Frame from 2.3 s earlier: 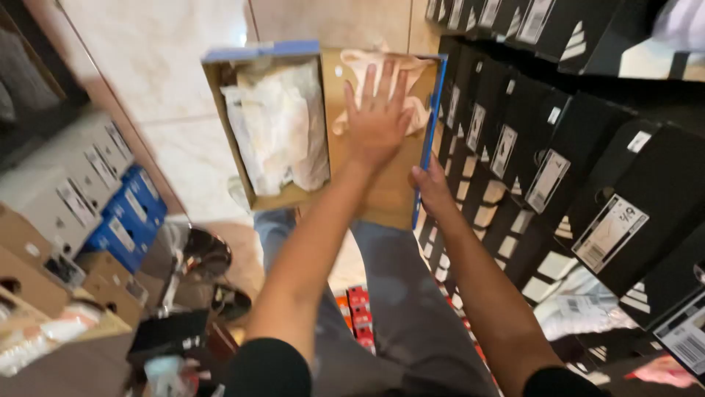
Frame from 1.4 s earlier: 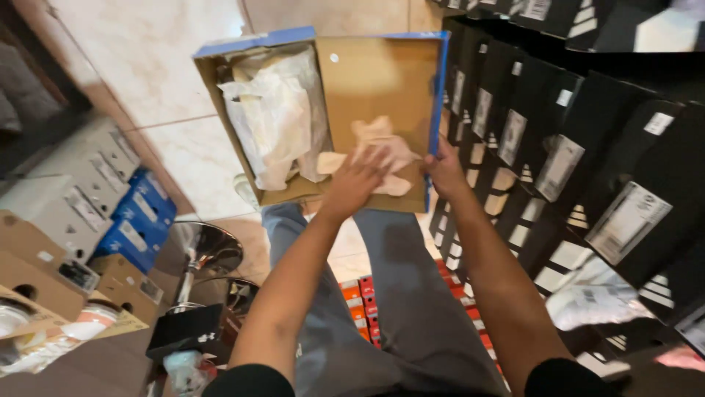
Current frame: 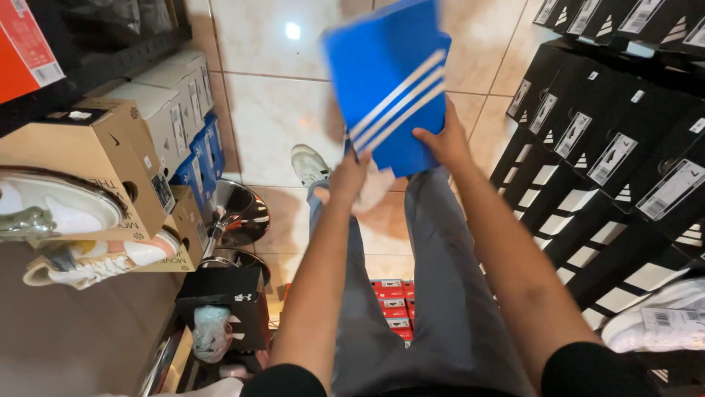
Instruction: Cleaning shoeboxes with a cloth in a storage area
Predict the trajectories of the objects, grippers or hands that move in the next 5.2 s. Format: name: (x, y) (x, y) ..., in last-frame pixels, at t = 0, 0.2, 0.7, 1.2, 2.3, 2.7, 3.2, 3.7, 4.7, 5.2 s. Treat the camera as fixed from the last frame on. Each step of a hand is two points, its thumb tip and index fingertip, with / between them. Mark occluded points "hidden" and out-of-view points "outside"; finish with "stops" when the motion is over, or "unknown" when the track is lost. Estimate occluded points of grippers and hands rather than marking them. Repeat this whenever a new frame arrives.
pale pink cloth: (369, 185) (359, 185) (326, 173) (387, 370) outside outside outside (595, 287) (604, 277) outside
blue shoebox with white stripes: (388, 90) (376, 115) (408, 123) (581, 365) outside outside outside (670, 324) stops
left hand: (371, 151)/(360, 150) (363, 161)/(360, 167) (350, 148)/(335, 126) (423, 321)/(442, 331) outside outside outside (630, 285)/(623, 260) (632, 269)/(617, 259) outside
right hand: (406, 127)/(441, 88) (420, 117)/(459, 67) (473, 118)/(475, 113) (678, 330)/(643, 297) outside outside outside (616, 310)/(597, 289) (597, 296)/(595, 293) outside

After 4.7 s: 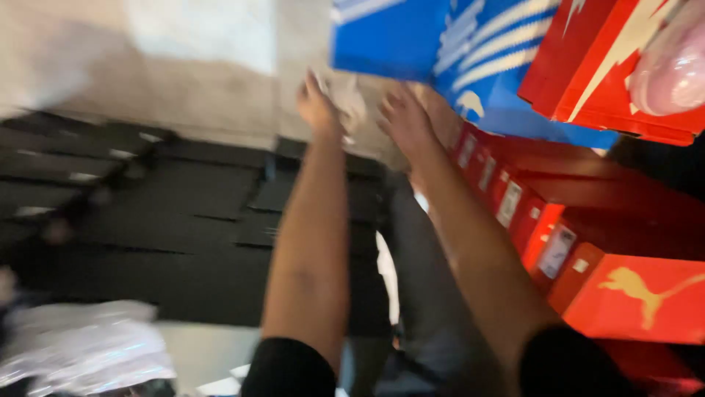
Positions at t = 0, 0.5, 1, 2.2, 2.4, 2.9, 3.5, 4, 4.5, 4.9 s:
pale pink cloth: (344, 101) outside outside (164, 312) (159, 323) (135, 318) (156, 318) (179, 311) (172, 330) (185, 323)
left hand: (308, 76)/(314, 76) outside outside (189, 323)/(187, 321) (187, 321)/(183, 322) (182, 326)/(181, 321) (173, 315)/(162, 321) (169, 322)/(183, 301) (177, 334)/(178, 326) (175, 333)/(179, 324)
right hand: (403, 88)/(394, 95) outside outside (187, 321)/(166, 321) (182, 328)/(166, 328) (159, 319)/(140, 324) (163, 299)/(143, 292) (178, 304)/(148, 303) (171, 305)/(149, 297) (211, 328)/(197, 326)

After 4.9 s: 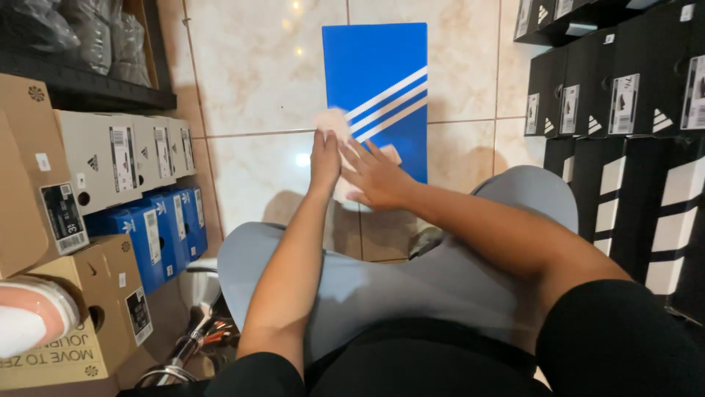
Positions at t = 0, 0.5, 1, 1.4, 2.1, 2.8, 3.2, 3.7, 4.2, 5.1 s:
pale pink cloth: (350, 149) (391, 171) (427, 109) (427, 38) (416, 62) (406, 84) (389, 143) (386, 143) (419, 100) (472, 72)
blue shoebox with white stripes: (377, 107) (377, 107) (377, 107) (377, 107) (377, 107) (377, 107) (377, 107) (377, 107) (381, 101) (419, 98)
left hand: (332, 133)/(320, 128) (365, 118)/(357, 86) (363, 120)/(357, 83) (366, 118)/(357, 88) (368, 123)/(365, 98) (341, 110)/(329, 86) (333, 113)/(317, 87) (332, 116)/(324, 93) (335, 108)/(330, 94) (441, 74)/(457, 61)
right hand: (346, 199)/(333, 167) (392, 191)/(360, 191) (433, 126)/(438, 91) (436, 16)/(418, 20) (398, 17)/(400, 18) (399, 97)/(399, 76) (389, 167)/(373, 157) (382, 172)/(361, 151) (435, 67)/(438, 67) (538, 37)/(527, 17)

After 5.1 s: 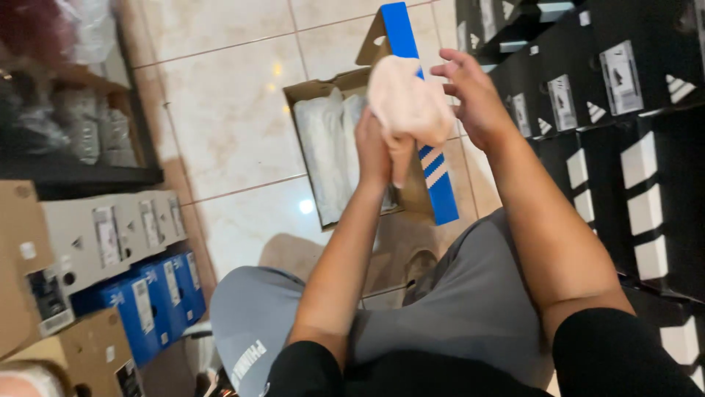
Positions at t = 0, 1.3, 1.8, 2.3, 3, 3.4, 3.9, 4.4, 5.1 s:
pale pink cloth: (408, 108) (424, 123) (438, 50) (431, 44) (361, 190) (262, 207) (329, 260) (300, 227) (289, 304)
blue shoebox with white stripes: (369, 138) (387, 133) (388, 127) (384, 126) (382, 128) (336, 142) (333, 158) (352, 155) (364, 199)
left hand: (381, 115)/(393, 101) (425, 124)/(438, 127) (459, 83)/(460, 43) (451, 66)/(439, 26) (347, 187)/(362, 184) (256, 163)/(263, 194) (348, 227)/(320, 197) (301, 194)/(285, 186) (295, 254)/(288, 241)
right hand: (452, 70)/(441, 55) (473, 83)/(461, 71) (469, 85)/(456, 70) (463, 82)/(450, 70) (437, 92)/(423, 71) (333, 175)/(322, 129) (366, 179)/(328, 165) (365, 146)/(377, 87) (431, 157)/(434, 148)

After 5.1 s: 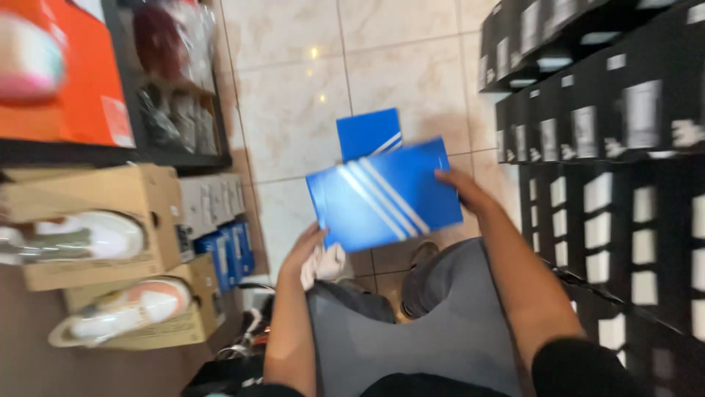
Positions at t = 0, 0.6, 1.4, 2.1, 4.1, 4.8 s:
pale pink cloth: (324, 264) outside outside outside outside outside
blue shoebox with white stripes: (384, 196) outside outside outside outside outside
left hand: (331, 230)/(326, 220) outside/(404, 378) unknown
right hand: (435, 172)/(441, 163) outside outside outside outside outside

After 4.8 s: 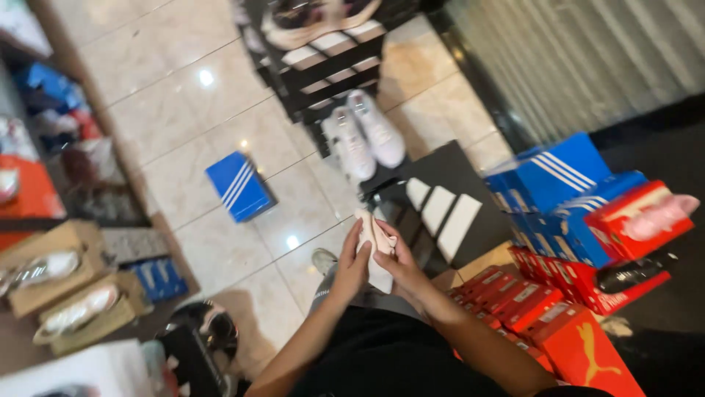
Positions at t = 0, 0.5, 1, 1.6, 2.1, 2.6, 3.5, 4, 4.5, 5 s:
pale pink cloth: (377, 251) (287, 243) (227, 187) (243, 183) (245, 173) (251, 185) (217, 179) (231, 160) (239, 162) (272, 196)
left hand: (371, 243)/(363, 219) (255, 256)/(253, 245) (220, 238)/(218, 233) (225, 195)/(216, 195) (230, 198)/(219, 195) (229, 197)/(222, 191) (220, 202)/(219, 199) (228, 195)/(220, 196) (222, 194)/(218, 195) (221, 193)/(218, 194)
right hand: (371, 255)/(380, 220) (278, 244)/(293, 222) (225, 209)/(230, 182) (242, 201)/(237, 193) (251, 191)/(241, 187) (253, 201)/(245, 196) (225, 196)/(212, 189) (232, 179)/(224, 169) (238, 166)/(236, 149) (267, 196)/(273, 195)

